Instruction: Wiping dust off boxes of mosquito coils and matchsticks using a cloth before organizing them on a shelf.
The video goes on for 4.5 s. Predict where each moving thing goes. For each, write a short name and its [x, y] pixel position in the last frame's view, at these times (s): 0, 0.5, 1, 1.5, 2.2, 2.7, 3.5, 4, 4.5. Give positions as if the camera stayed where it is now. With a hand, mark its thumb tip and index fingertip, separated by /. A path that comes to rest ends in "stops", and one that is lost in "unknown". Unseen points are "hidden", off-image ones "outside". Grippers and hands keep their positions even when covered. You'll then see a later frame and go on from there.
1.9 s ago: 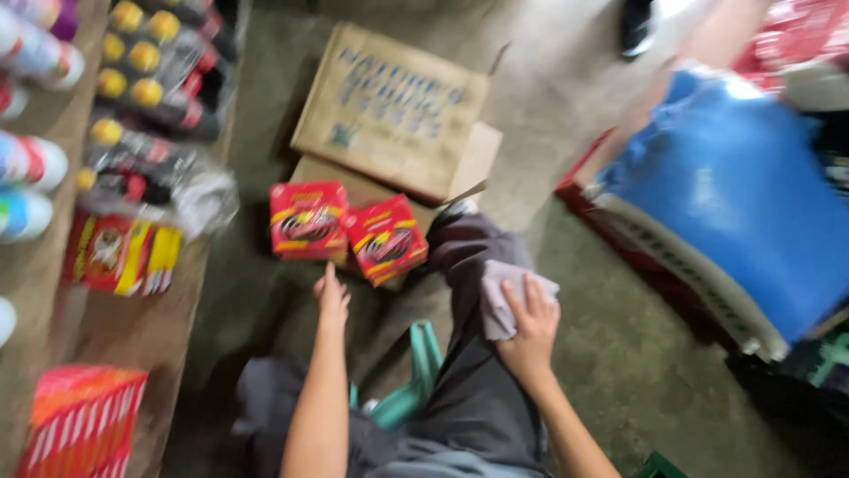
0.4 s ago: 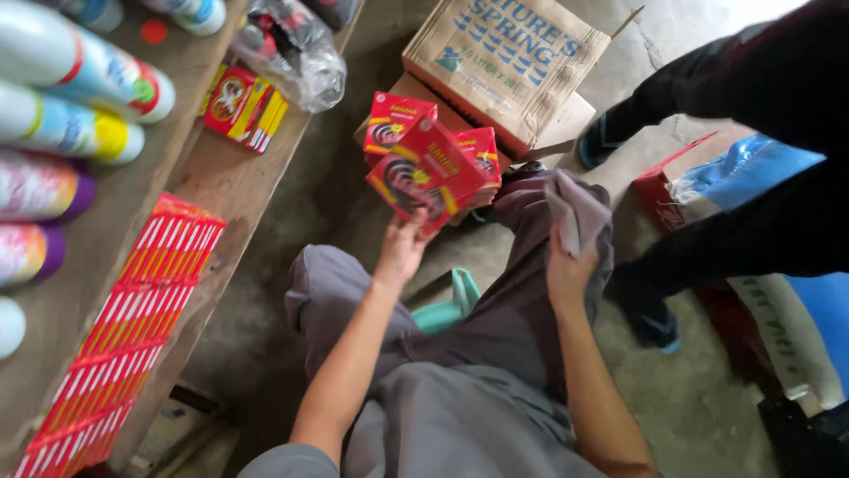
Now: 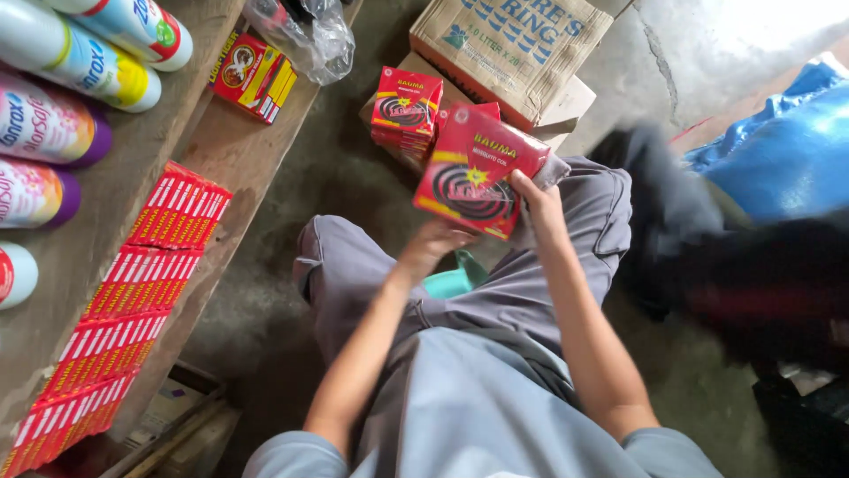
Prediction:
gray cloth: [547, 179] [538, 153] [487, 161] [468, 186] [449, 175] [489, 115] [449, 216] [469, 152] [476, 147]
red Baoma mosquito coil box: [480, 173] [457, 191] [476, 200] [490, 191] [468, 171] [452, 178] [444, 175] [426, 172] [448, 185]
left hand: [465, 243]/[468, 221] [406, 181]/[443, 179] [433, 181]/[469, 179] [406, 167]/[454, 157] [382, 168]/[430, 153] [426, 187]/[439, 165] [384, 175]/[419, 162] [368, 171]/[413, 152] [420, 173]/[438, 152]
right hand: [506, 173]/[512, 170] [516, 176]/[526, 170] [451, 193]/[460, 143] [428, 224]/[425, 178] [412, 213]/[408, 168] [473, 130]/[490, 104] [425, 256]/[423, 206] [466, 188]/[465, 145] [445, 179]/[446, 135]

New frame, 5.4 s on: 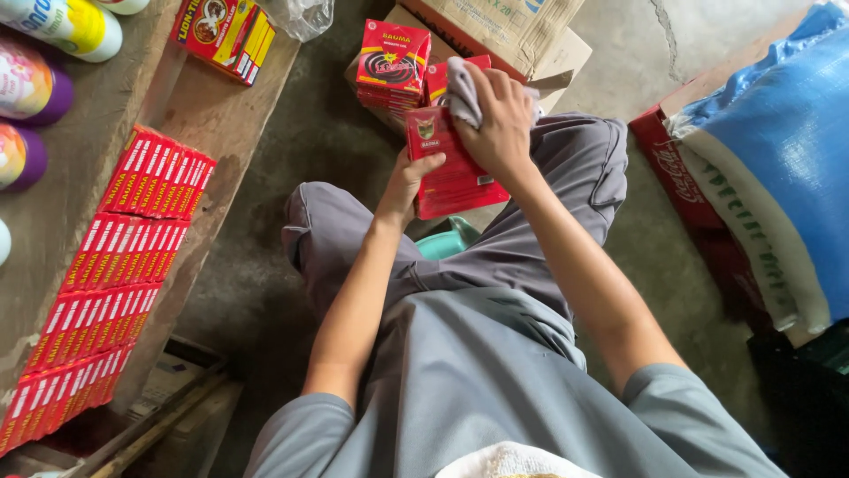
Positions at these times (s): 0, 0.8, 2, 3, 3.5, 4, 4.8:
gray cloth: [480, 93] [499, 145] [473, 123] [458, 189] [455, 196] [453, 194] [447, 195]
red Baoma mosquito coil box: [455, 159] [432, 119] [403, 109] [188, 158] [147, 172] [151, 201] [143, 203]
left hand: [440, 158]/[445, 137] [405, 113]/[397, 108] [374, 127]/[386, 93] [205, 198]/[218, 184] [130, 184]/[139, 171] [123, 184]/[130, 171] [107, 187]/[122, 170]
right hand: [452, 109]/[467, 63] [470, 145]/[489, 137] [454, 123]/[462, 119] [450, 187]/[451, 181] [448, 203]/[448, 191] [446, 204]/[449, 191] [441, 208]/[444, 192]

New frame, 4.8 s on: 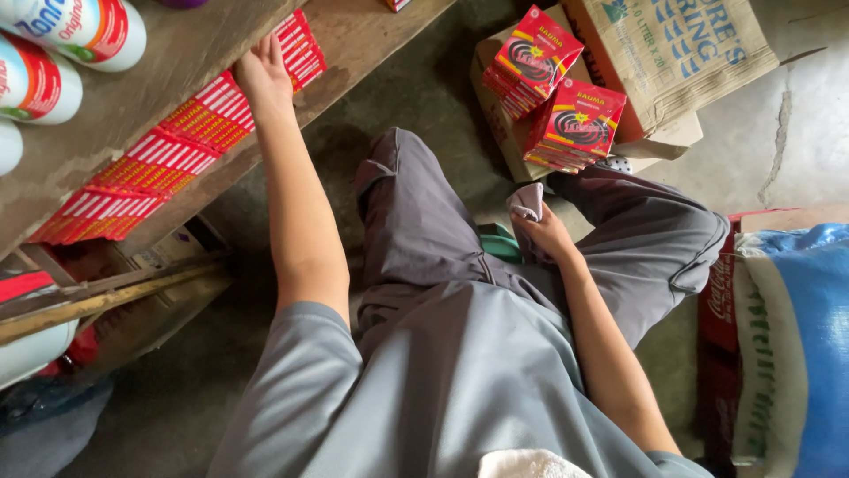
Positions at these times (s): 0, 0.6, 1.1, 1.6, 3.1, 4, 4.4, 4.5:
gray cloth: [525, 210] [525, 208] [524, 208] [523, 213] [717, 210] [701, 226] [724, 224] [688, 242]
red Baoma mosquito coil box: [581, 118] [581, 118] [581, 118] [581, 118] [571, 135] [564, 155] [620, 193] [619, 202]
left hand: [235, 36]/[253, 29] [255, 52]/[271, 44] [248, 41]/[271, 27] [253, 44]/[277, 38] [549, 153]/[525, 155] [546, 167]/[536, 164] [581, 215]/[583, 201] [584, 230]/[588, 214]
right hand: [516, 219]/[522, 206] [516, 218]/[522, 204] [514, 217]/[523, 205] [513, 222]/[521, 209] [677, 209]/[725, 197] [662, 223]/[714, 212] [727, 208]/[711, 194] [693, 210]/[686, 200]

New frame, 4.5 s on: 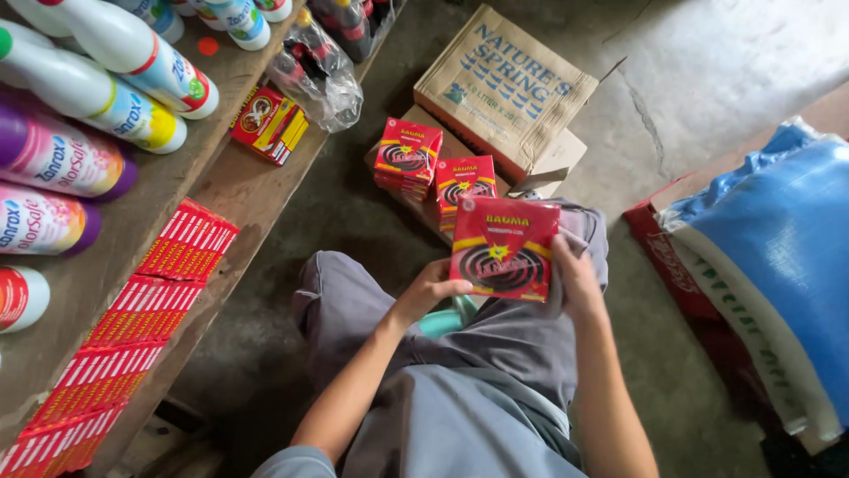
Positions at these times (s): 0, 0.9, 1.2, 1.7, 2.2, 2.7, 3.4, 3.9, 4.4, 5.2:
gray cloth: [565, 259] [513, 231] [440, 276] [479, 222] [457, 237] [460, 244] [487, 244] [452, 235] [470, 226] [469, 234]
red Baoma mosquito coil box: [503, 248] [432, 250] [441, 244] [438, 250] [479, 262] [444, 223] [451, 235] [485, 253] [428, 236] [425, 245]
left hand: [475, 290]/[475, 273] [404, 248]/[417, 225] [388, 231]/[436, 233] [386, 238]/[432, 235] [413, 237]/[446, 225] [378, 224]/[434, 215] [396, 223]/[441, 220] [416, 230]/[454, 235] [380, 224]/[418, 219] [364, 226]/[424, 221]
right hand: [551, 235]/[549, 225] [495, 255]/[514, 226] [408, 313]/[400, 273] [441, 252]/[451, 205] [413, 267]/[409, 224] [433, 283]/[426, 234] [456, 281]/[457, 231] [412, 266]/[408, 226] [444, 252]/[452, 215] [452, 276]/[442, 229]

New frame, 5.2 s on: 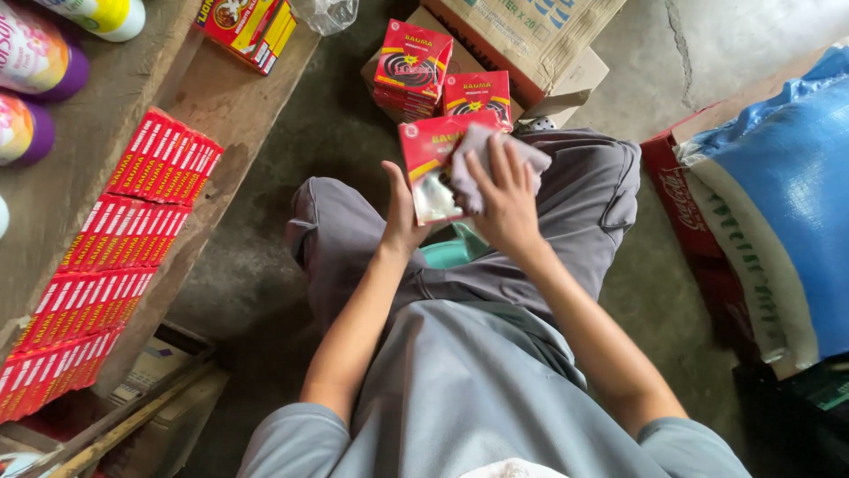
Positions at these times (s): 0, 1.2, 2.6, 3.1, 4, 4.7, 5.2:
gray cloth: [494, 162] [486, 132] [493, 105] [537, 172] [510, 144] [520, 137] [511, 101]
red Baoma mosquito coil box: [451, 169] [477, 168] [486, 165] [477, 150] [446, 139] [456, 126] [475, 165]
left hand: [377, 147]/[443, 146] [461, 201]/[432, 146] [443, 146]/[471, 128] [450, 140]/[445, 125] [386, 132]/[425, 111] [394, 119]/[439, 97] [458, 153]/[460, 139]
right hand: [470, 209]/[465, 154] [449, 154]/[450, 104] [445, 129]/[453, 73] [510, 168]/[515, 162] [486, 177]/[496, 122] [489, 173]/[496, 120] [464, 108]/[478, 75]

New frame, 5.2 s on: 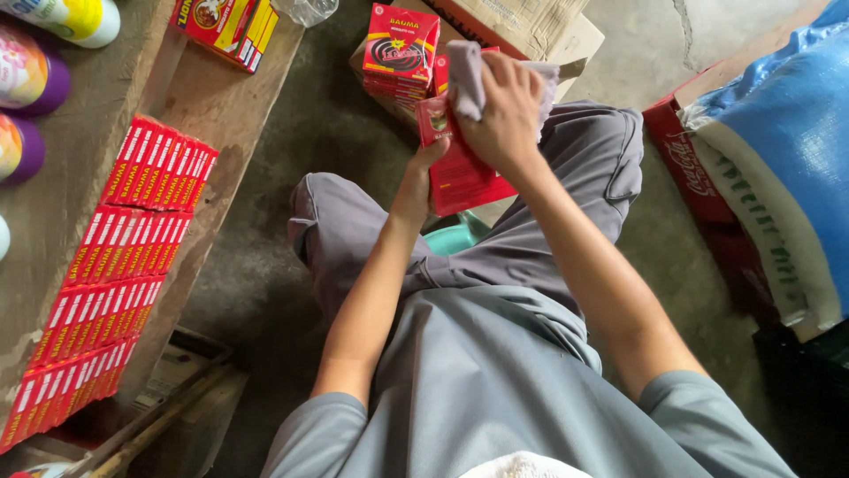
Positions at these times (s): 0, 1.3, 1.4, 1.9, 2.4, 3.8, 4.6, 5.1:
gray cloth: [497, 85] [439, 154] [452, 123] [474, 161] [452, 171] [463, 207] [525, 161] [622, 158]
red Baoma mosquito coil box: [467, 153] [441, 117] [463, 148] [403, 133] [380, 128] [154, 184] [155, 173] hidden
left hand: [448, 142]/[450, 127] [399, 152]/[440, 141] [399, 155]/[437, 144] [339, 141]/[384, 126] [382, 164]/[377, 161] [108, 168]/[128, 152] [124, 167]/[139, 161] [389, 127]/[388, 130]
right hand: [451, 96]/[462, 61] [399, 196]/[398, 136] [408, 154]/[416, 98] [449, 150]/[456, 149] [439, 157]/[446, 159] [456, 194]/[455, 195] [524, 146]/[528, 145] [574, 187]/[606, 143]

